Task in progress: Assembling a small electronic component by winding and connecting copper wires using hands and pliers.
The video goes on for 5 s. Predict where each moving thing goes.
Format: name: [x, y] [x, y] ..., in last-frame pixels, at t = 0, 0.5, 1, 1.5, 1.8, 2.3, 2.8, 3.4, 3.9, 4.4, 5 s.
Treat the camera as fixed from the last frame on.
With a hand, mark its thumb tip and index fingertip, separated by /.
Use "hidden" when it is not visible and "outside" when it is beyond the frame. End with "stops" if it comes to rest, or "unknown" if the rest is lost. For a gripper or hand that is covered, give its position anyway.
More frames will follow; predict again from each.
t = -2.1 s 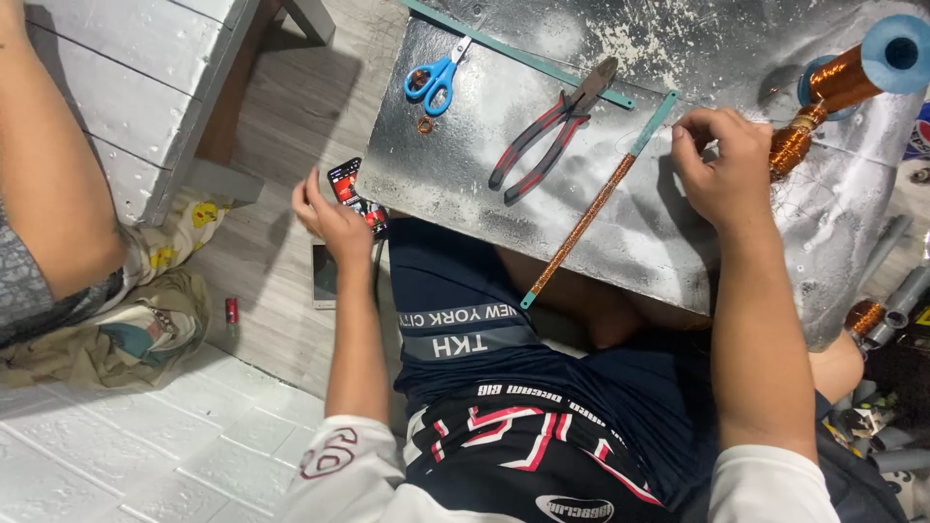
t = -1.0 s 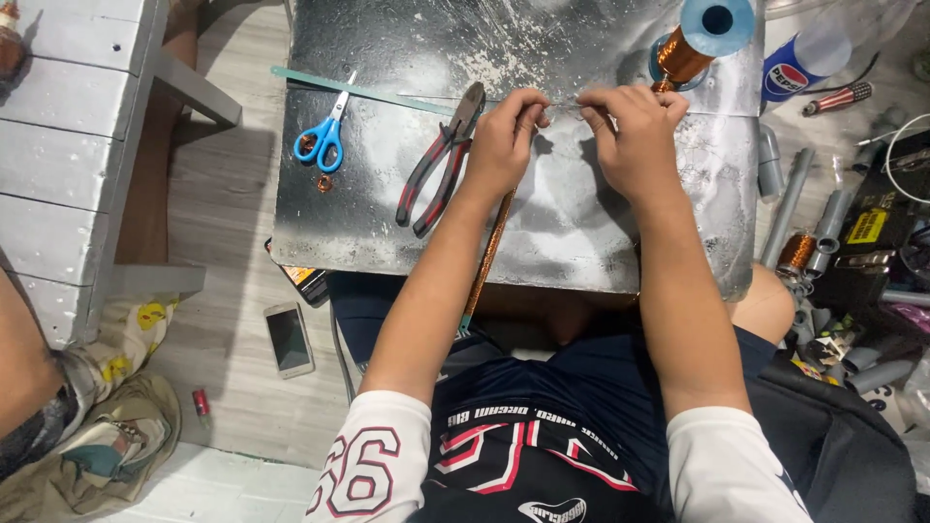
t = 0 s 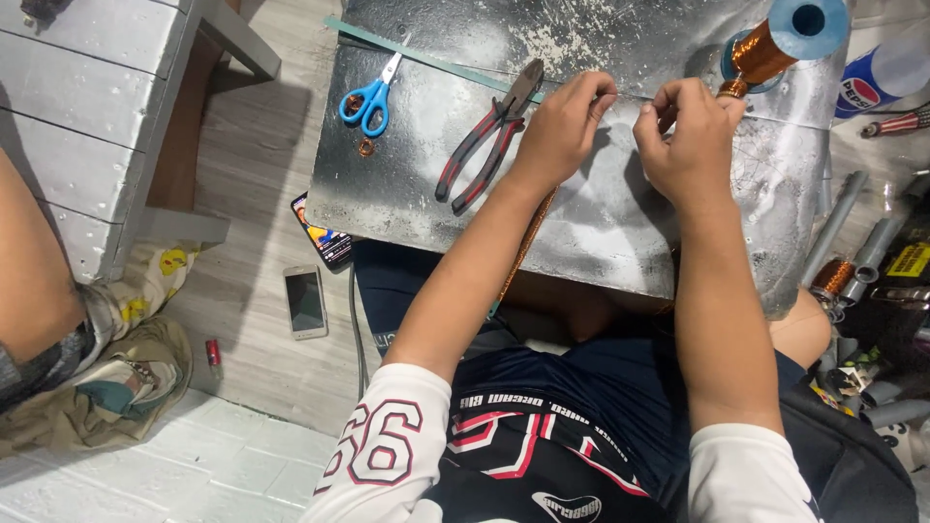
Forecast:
thin copper wire strand: [634, 99] [630, 97] [627, 91] [615, 100] [616, 103] [620, 103] [613, 108] [617, 113] [617, 96] stops
left hand: [610, 100]/[611, 94] [605, 108]/[605, 108] [602, 100]/[604, 92] [600, 104]/[602, 99] [606, 103]/[618, 101] [604, 108]/[610, 107] [605, 123]/[611, 111] [600, 122]/[599, 108] [588, 112]/[590, 107] [606, 112]/[613, 94] [605, 116]/[611, 105]
right hand: [648, 107]/[656, 103] [656, 88]/[662, 97] [639, 90]/[641, 73] [629, 101]/[631, 105] [617, 111]/[625, 110] [624, 116]/[628, 94] [616, 112]/[619, 106] [612, 117]/[621, 110] [639, 103]/[647, 94] [628, 98]/[632, 96] [624, 106]/[631, 102]

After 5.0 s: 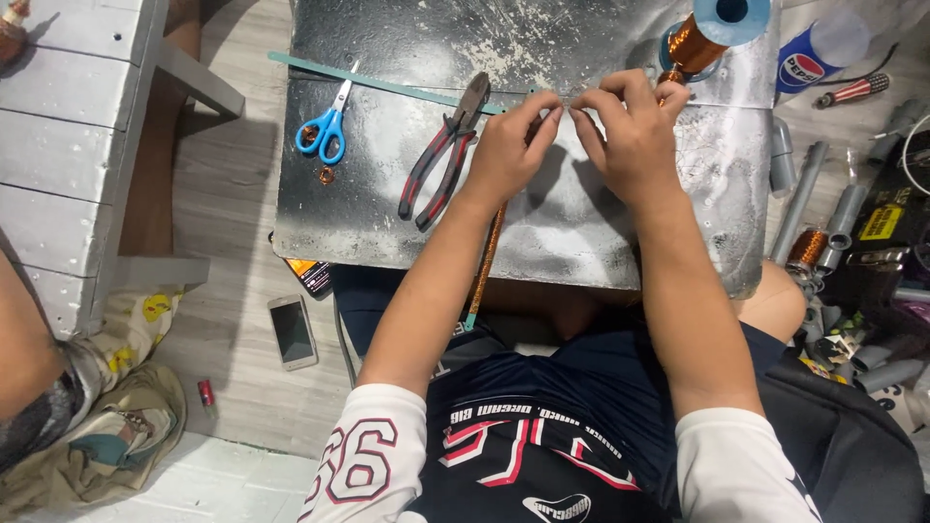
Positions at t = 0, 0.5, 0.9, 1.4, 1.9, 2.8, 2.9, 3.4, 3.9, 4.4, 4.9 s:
thin copper wire strand: [567, 102] [563, 110] [578, 99] [581, 94] [568, 89] [578, 94] [576, 97] [585, 97] [563, 108] [567, 106] [571, 107]
left hand: [556, 119]/[560, 107] [556, 114]/[560, 102] [564, 129]/[574, 115] [548, 99]/[553, 90] [521, 83]/[539, 77] [534, 104]/[531, 110] [559, 117]/[553, 110] [559, 113]/[555, 110] [546, 105]/[543, 112] [569, 128]/[559, 114] [559, 120]/[555, 117]
right hand: [573, 107]/[579, 102] [570, 108]/[578, 108] [583, 86]/[595, 88] [616, 72]/[621, 77] [604, 83]/[609, 76] [602, 103]/[596, 85] [599, 100]/[594, 88] [610, 97]/[615, 92] [583, 110]/[583, 111] [575, 111]/[577, 95] [582, 117]/[581, 104]

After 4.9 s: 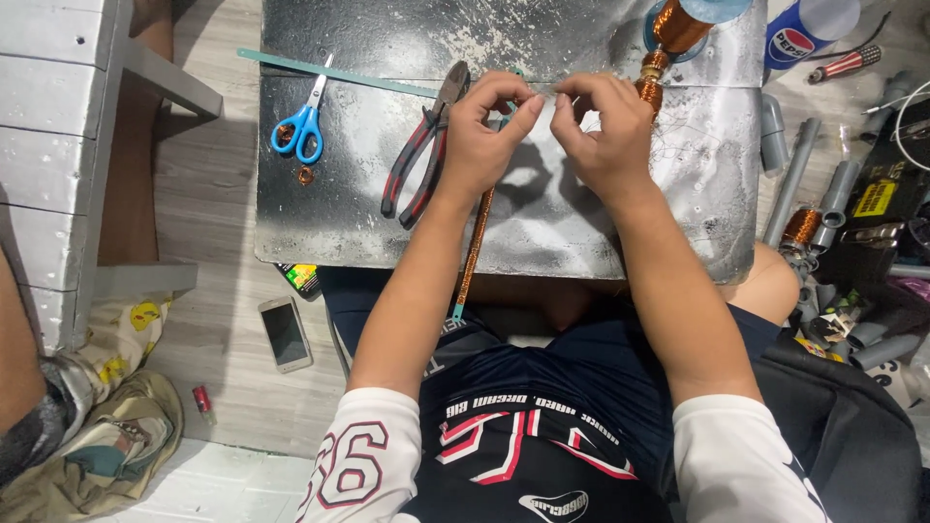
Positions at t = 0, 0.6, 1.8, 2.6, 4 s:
thin copper wire strand: [551, 93] [557, 86] [529, 93] [544, 93] [539, 93]
left hand: [540, 107]/[535, 104] [537, 102]/[538, 91] [518, 92]/[520, 85] [535, 105]/[537, 99] [532, 101]/[530, 89]
right hand: [562, 102]/[561, 89] [580, 85]/[589, 78] [541, 96]/[542, 97] [554, 106]/[548, 101] [551, 111]/[548, 100]

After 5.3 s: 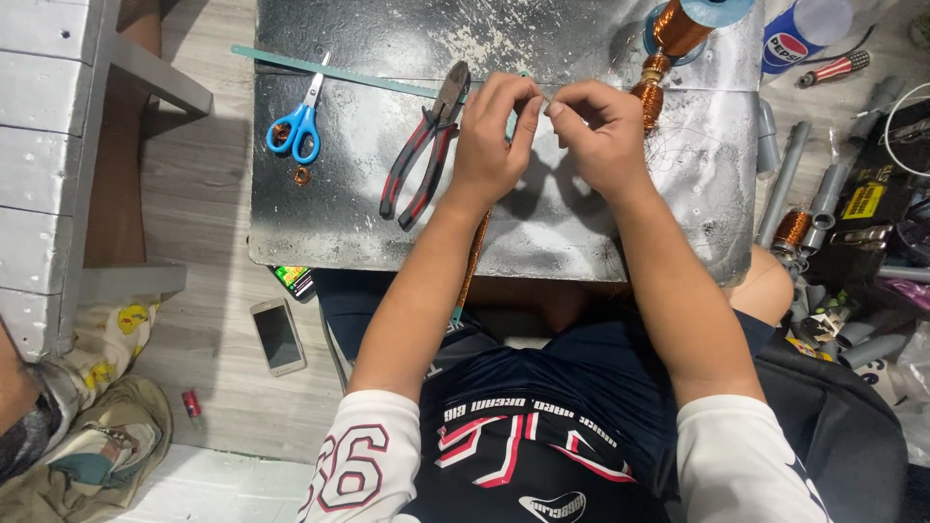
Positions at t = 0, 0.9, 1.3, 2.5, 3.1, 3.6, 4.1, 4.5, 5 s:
thin copper wire strand: [546, 99] [536, 102] [552, 93] [558, 80] [544, 97] [540, 89] [540, 96] [536, 89] [546, 84]
left hand: [539, 104]/[539, 93] [534, 100]/[533, 87] [541, 107]/[546, 99] [536, 92]/[538, 76] [543, 101]/[545, 96] [513, 83]/[521, 76] [525, 92]/[527, 87] [508, 81]/[512, 76] [525, 92]/[529, 92]
right hand: [553, 114]/[550, 109] [545, 120]/[533, 109] [564, 90]/[558, 85] [581, 82]/[584, 75] [543, 113]/[544, 109] [554, 114]/[551, 94] [551, 109]/[558, 108] [555, 105]/[555, 97] [565, 92]/[565, 89]

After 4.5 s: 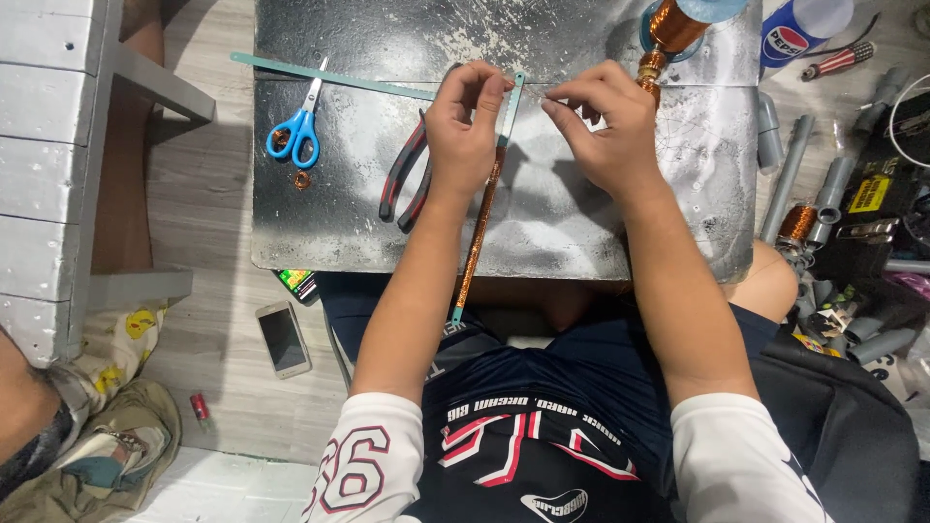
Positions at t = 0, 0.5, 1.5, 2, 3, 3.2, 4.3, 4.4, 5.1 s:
thin copper wire strand: [529, 90] [539, 85] [555, 87] [541, 87] [547, 103] [549, 100] [536, 96] [544, 92] [549, 92]
left hand: [501, 83]/[505, 78] [518, 93]/[523, 93] [538, 106]/[535, 92] [487, 76]/[463, 50] [541, 109]/[538, 105] [542, 111]/[538, 108] [535, 104]/[529, 79] [537, 108]/[534, 84] [534, 107]/[527, 103]
right hand: [548, 106]/[549, 97] [559, 93]/[558, 90] [572, 86]/[568, 85] [570, 100]/[566, 84] [551, 111]/[560, 97] [560, 111]/[558, 97] [550, 115]/[543, 99] [555, 105]/[554, 89] [569, 89]/[569, 92]

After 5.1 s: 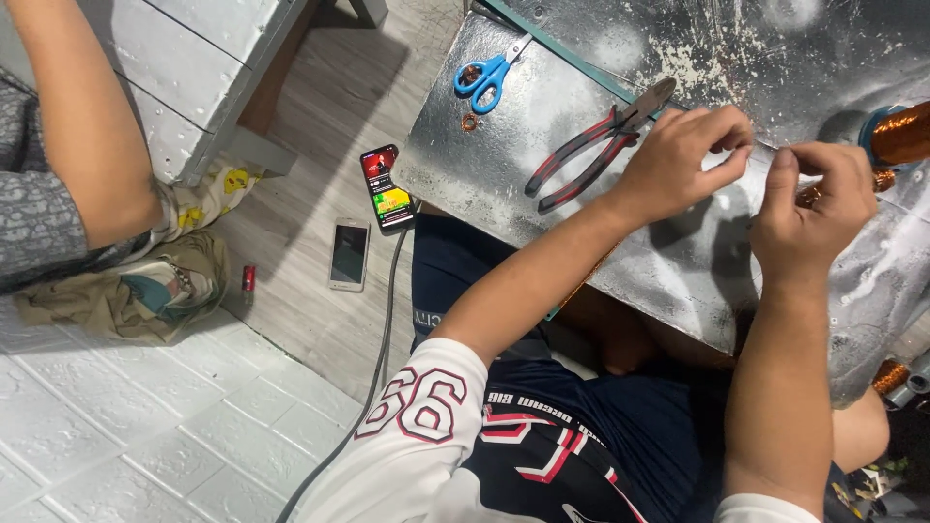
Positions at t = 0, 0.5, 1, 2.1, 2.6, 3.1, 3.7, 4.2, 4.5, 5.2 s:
thin copper wire strand: [767, 145] [764, 159] [753, 153] [752, 150] [741, 146] [741, 144] stops
left hand: [743, 154]/[741, 147] [747, 172]/[765, 159] [743, 155]/[751, 146] [733, 157]/[737, 151] [720, 146]/[724, 143] [726, 148]/[718, 148] [728, 150]/[723, 148] [718, 146]/[717, 145] [712, 145]/[706, 143] [722, 146]/[725, 142]
right hand: [786, 151]/[788, 154] [767, 161]/[765, 160] [754, 159]/[762, 153] [776, 147]/[795, 119] [754, 155]/[755, 147] [753, 153]/[751, 146] [745, 149]/[749, 144] [781, 146]/[782, 141] [784, 144]/[782, 141] [767, 144]/[763, 141]

